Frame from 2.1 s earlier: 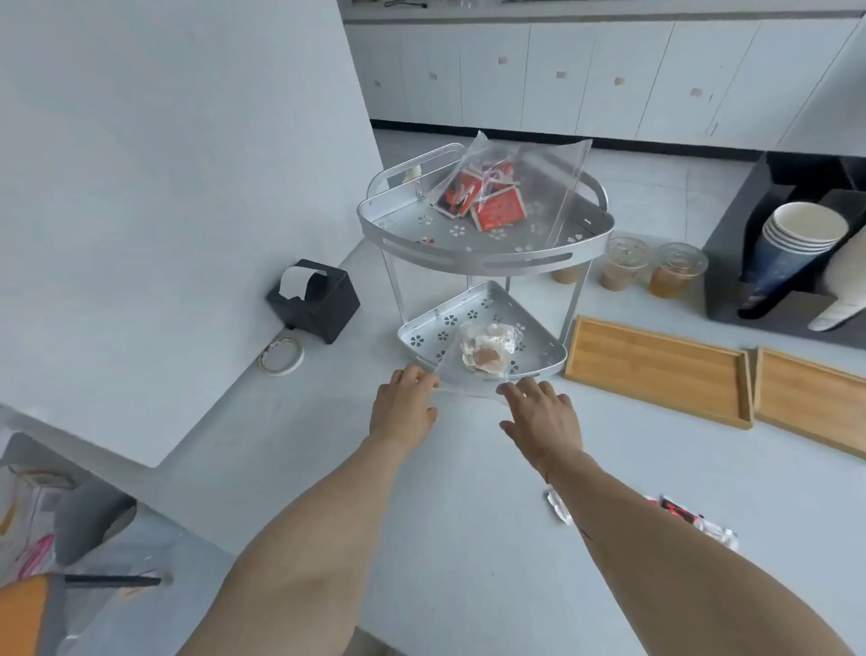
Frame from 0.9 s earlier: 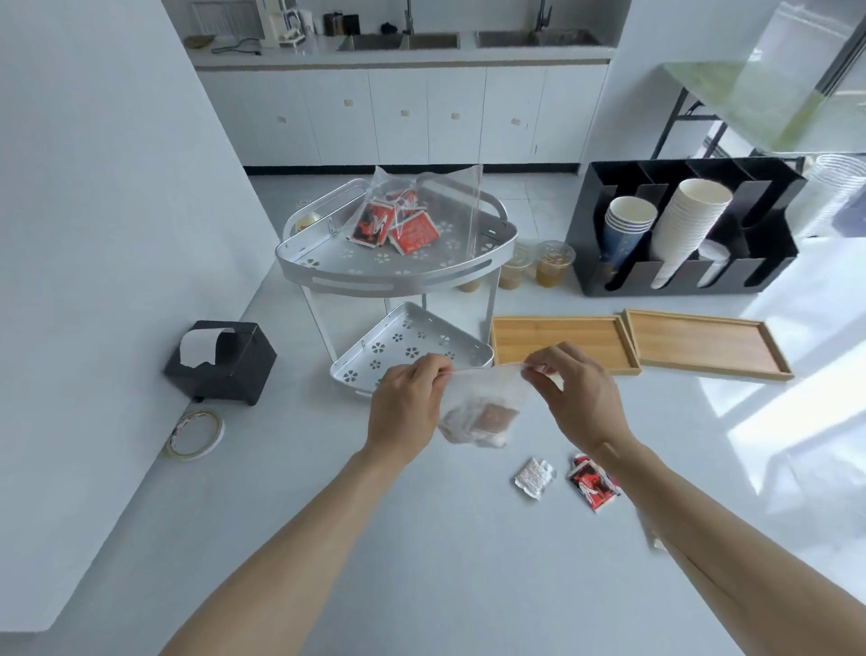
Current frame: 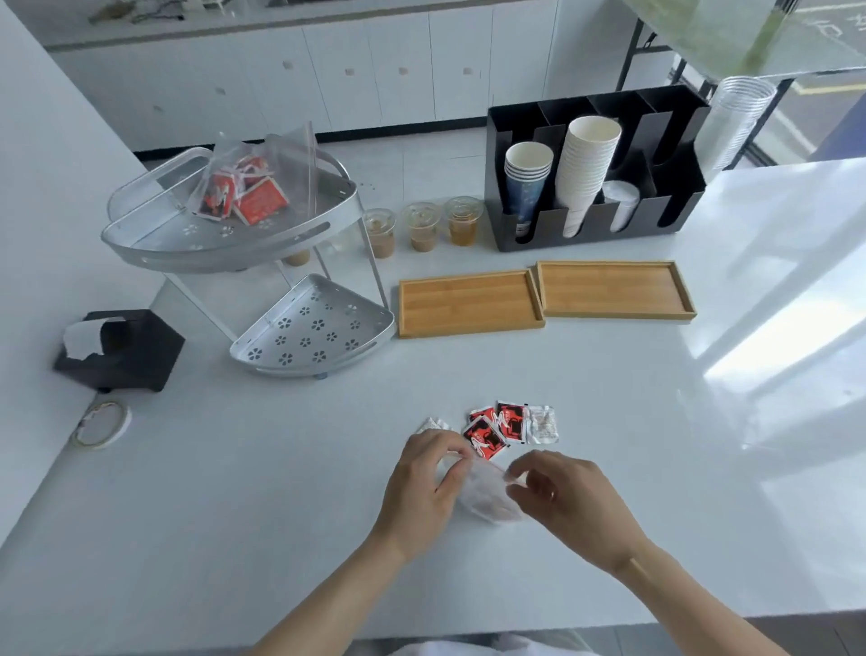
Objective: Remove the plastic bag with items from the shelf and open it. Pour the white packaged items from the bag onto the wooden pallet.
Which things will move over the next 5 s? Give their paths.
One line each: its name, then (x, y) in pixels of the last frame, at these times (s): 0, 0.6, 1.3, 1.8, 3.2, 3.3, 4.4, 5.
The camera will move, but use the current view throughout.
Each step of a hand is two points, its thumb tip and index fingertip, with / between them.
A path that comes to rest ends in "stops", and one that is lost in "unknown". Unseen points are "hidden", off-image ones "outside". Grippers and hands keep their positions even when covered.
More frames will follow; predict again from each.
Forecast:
clear zip bag: (487, 488) (446, 507) (446, 514) (444, 509) (444, 514) (446, 514) (412, 484) (424, 372)
bunch of white and brown packets: (492, 500) (445, 489) (448, 489) (444, 487) (445, 484) (447, 484) (406, 505) (424, 405)
left hand: (461, 461)/(466, 452) (446, 509)/(453, 526) (439, 523)/(441, 545) (433, 513)/(444, 536) (436, 515)/(428, 531) (436, 513)/(428, 536) (402, 441)/(393, 464) (405, 417)/(421, 423)
right hand: (513, 489)/(508, 487) (449, 544)/(444, 521) (446, 544)/(453, 537) (446, 532)/(446, 524) (445, 516)/(452, 535) (449, 517)/(456, 536) (405, 464)/(414, 457) (417, 337)/(411, 338)

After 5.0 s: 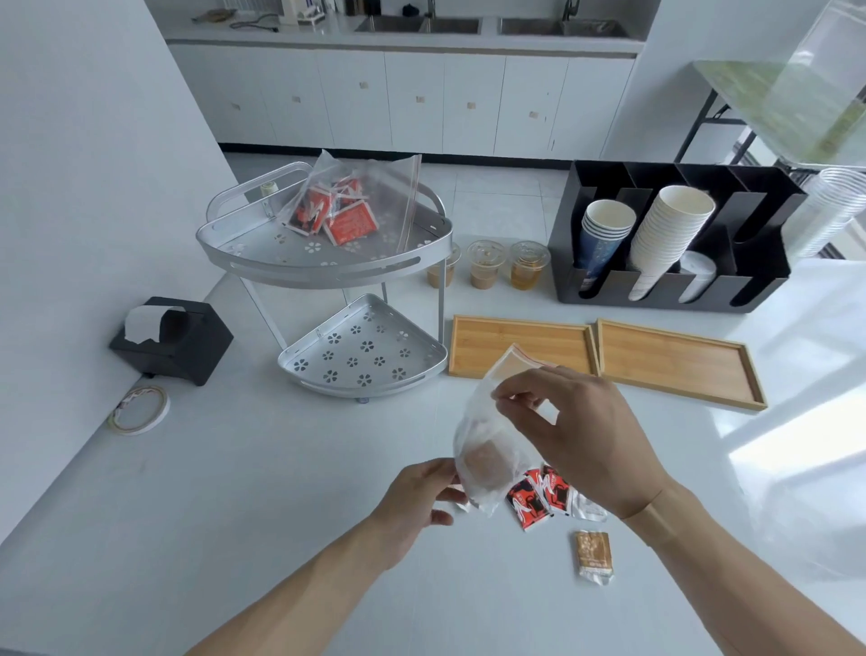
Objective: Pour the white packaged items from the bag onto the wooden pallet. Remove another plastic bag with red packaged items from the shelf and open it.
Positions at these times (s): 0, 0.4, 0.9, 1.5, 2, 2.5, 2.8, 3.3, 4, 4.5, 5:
clear zip bag: (497, 430) (522, 372) (504, 348) (520, 328) (519, 315) (511, 300) (527, 299) (532, 356) (329, 500) (279, 489) (285, 473)
bunch of white and brown packets: (489, 464) (483, 410) (462, 370) (497, 344) (501, 345) (507, 348) (512, 347) (523, 343) stops
left hand: (460, 469)/(475, 478) (459, 409)/(461, 409) (455, 343)/(461, 348) (492, 282)/(499, 285) (504, 256)/(508, 259) (493, 239)/(495, 243) (504, 240)/(512, 245) (478, 334)/(479, 336) (252, 515)/(247, 512) (200, 487)/(199, 482) (215, 454)/(201, 458)
right hand: (509, 400)/(502, 399) (572, 342)/(569, 339) (556, 332)/(555, 335) (555, 350)/(557, 356) (542, 344)/(545, 348) (536, 331)/(542, 337) (552, 330)/(554, 337) (588, 359)/(589, 367) (397, 502)/(398, 502) (330, 491)/(326, 492) (333, 462)/(336, 464)

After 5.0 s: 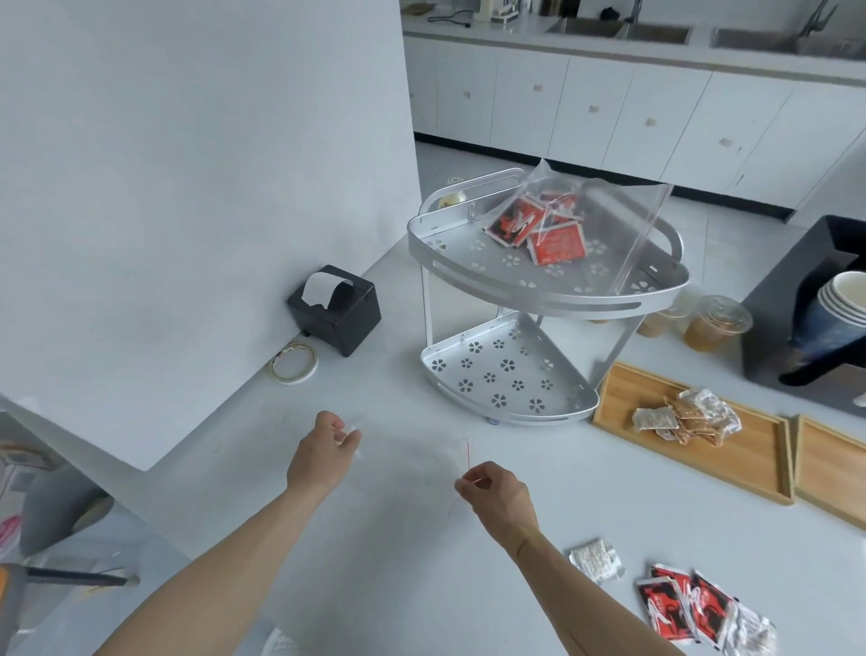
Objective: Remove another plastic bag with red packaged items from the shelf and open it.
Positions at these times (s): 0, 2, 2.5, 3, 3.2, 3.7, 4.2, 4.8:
clear zip bag: (575, 223) (586, 195) (709, 263) (668, 610) outside outside outside outside
bunch of red packets: (540, 229) (561, 216) (689, 320) (655, 637) outside outside outside hidden
left hand: (352, 429)/(340, 428) (591, 163)/(590, 170) unknown
right hand: (462, 481)/(463, 483) (687, 123)/(658, 110) outside (788, 605)/(813, 609) outside outside outside outside

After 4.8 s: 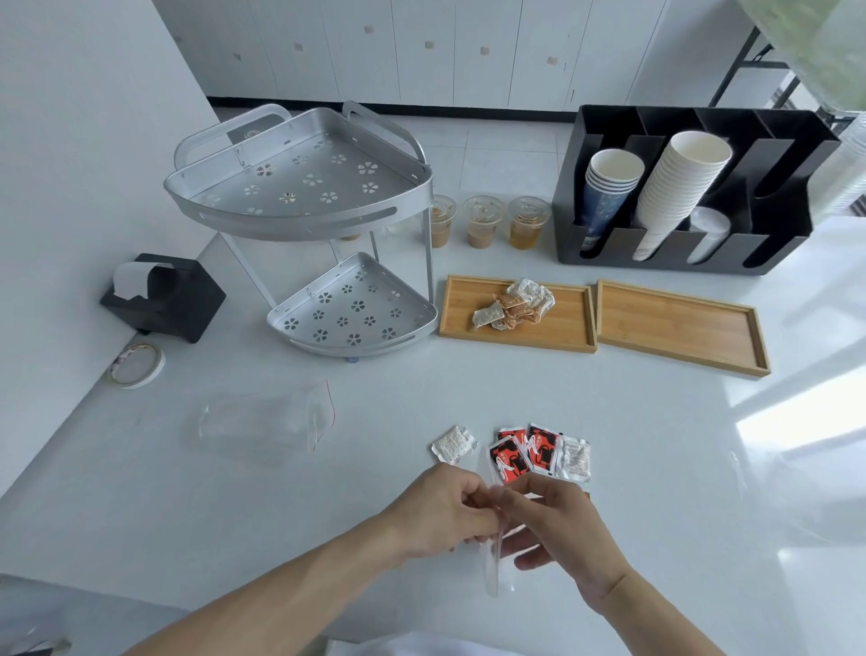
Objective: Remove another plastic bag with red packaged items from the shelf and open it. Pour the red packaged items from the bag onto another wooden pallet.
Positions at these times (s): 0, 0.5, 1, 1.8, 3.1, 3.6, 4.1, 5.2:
clear zip bag: (495, 534) (496, 522) (495, 523) (497, 485) (584, 402) (662, 325) (665, 290) (681, 273)
bunch of red packets: hidden hidden hidden (492, 480) (539, 430) (561, 352) (573, 299) (618, 315)
left hand: (508, 518)/(497, 525) (501, 508)/(493, 517) (490, 500)/(484, 510) (449, 451)/(428, 465) (508, 430)/(518, 438) (573, 316)/(583, 325) (618, 248)/(615, 261) (684, 201)/(674, 213)
right hand: (491, 491)/(493, 507) (496, 496)/(496, 510) (504, 509)/(513, 528) (575, 472)/(593, 486) (625, 389)/(618, 387) (748, 337)/(748, 338) (706, 327)/(707, 331) (681, 319)/(675, 329)

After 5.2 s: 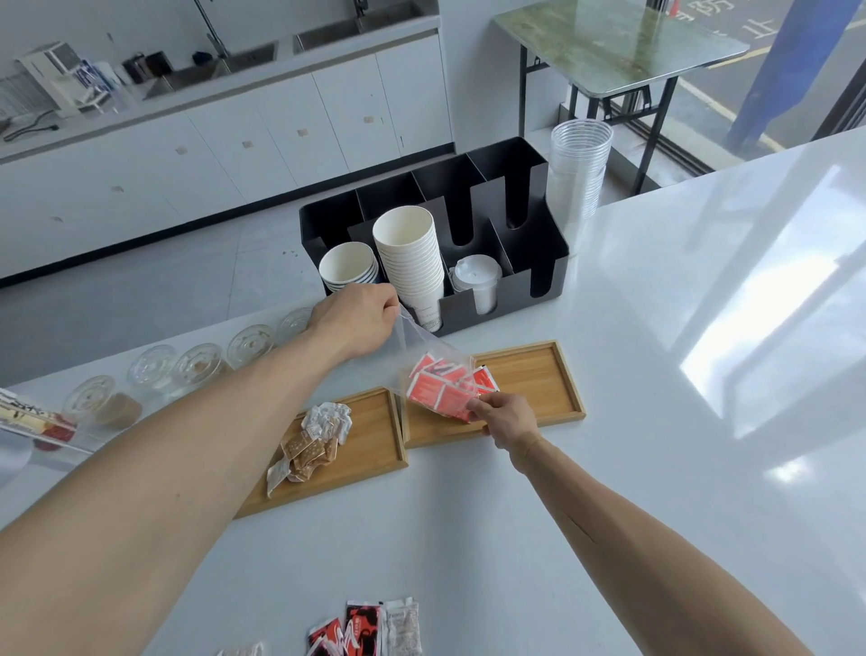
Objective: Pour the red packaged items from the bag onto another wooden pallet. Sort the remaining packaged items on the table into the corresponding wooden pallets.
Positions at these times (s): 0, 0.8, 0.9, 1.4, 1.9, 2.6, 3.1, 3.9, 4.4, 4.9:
clear zip bag: (436, 363) (425, 347) (442, 343) (460, 336) (462, 339) (402, 419) (289, 655) outside outside outside
bunch of red packets: (447, 387) (452, 389) (460, 388) (471, 388) (485, 385) stops
left hand: (388, 300)/(389, 312) (394, 279)/(395, 294) (406, 278)/(407, 292) (433, 270)/(436, 282) (463, 271)/(467, 280) (320, 392)/(324, 392) outside/(218, 648) outside outside outside
right hand: (470, 400)/(467, 413) (481, 379)/(478, 393) (495, 378)/(490, 391) (478, 387)/(474, 399) (472, 376)/(467, 388) (472, 410)/(466, 418) (358, 609)/(353, 566) outside outside outside

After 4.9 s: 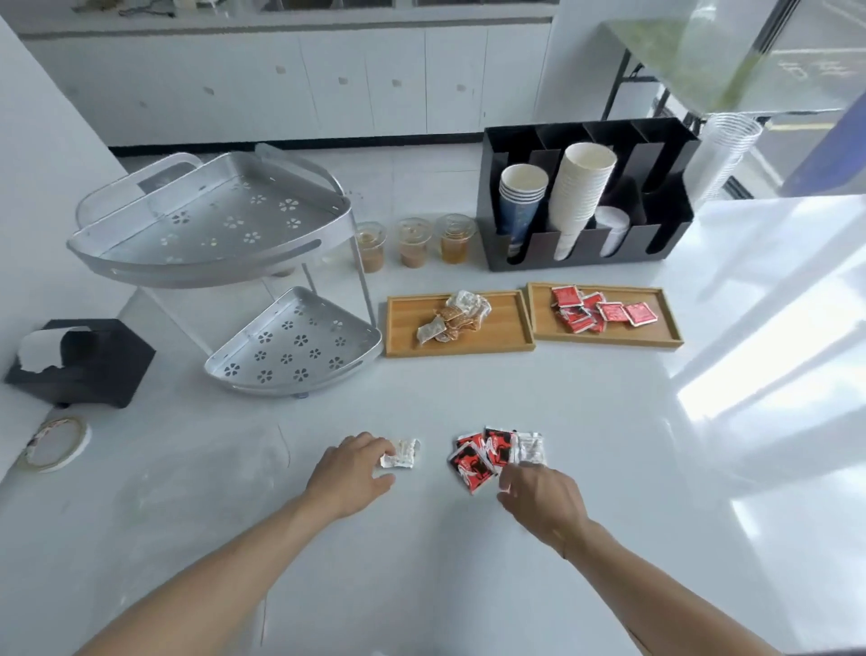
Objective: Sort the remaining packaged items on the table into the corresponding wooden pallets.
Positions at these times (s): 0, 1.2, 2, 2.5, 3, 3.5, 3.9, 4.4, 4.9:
small white packet: (399, 453) (502, 452) (468, 410) (448, 387) (425, 326) stops
small silvery white packet: (529, 449) (529, 449) (546, 467) (451, 381) (431, 322) stops
brown and white packet: hidden (617, 487) (618, 478) (564, 400) (510, 325) (498, 325) stops
left hand: (391, 471)/(392, 449) (512, 454)/(514, 425) (544, 462)/(544, 451) (443, 374)/(449, 369) (418, 315)/(426, 313) (406, 317)/(416, 302) (432, 332)/(429, 312) (475, 457)/(464, 433) (488, 475)/(462, 458)
right hand: (504, 486)/(501, 482) (628, 493)/(620, 480) (634, 475)/(611, 466) (559, 383)/(546, 381) (514, 310)/(506, 312) (505, 307)/(502, 307) (508, 337)/(513, 322) (528, 442)/(527, 416) (503, 454)/(507, 433)

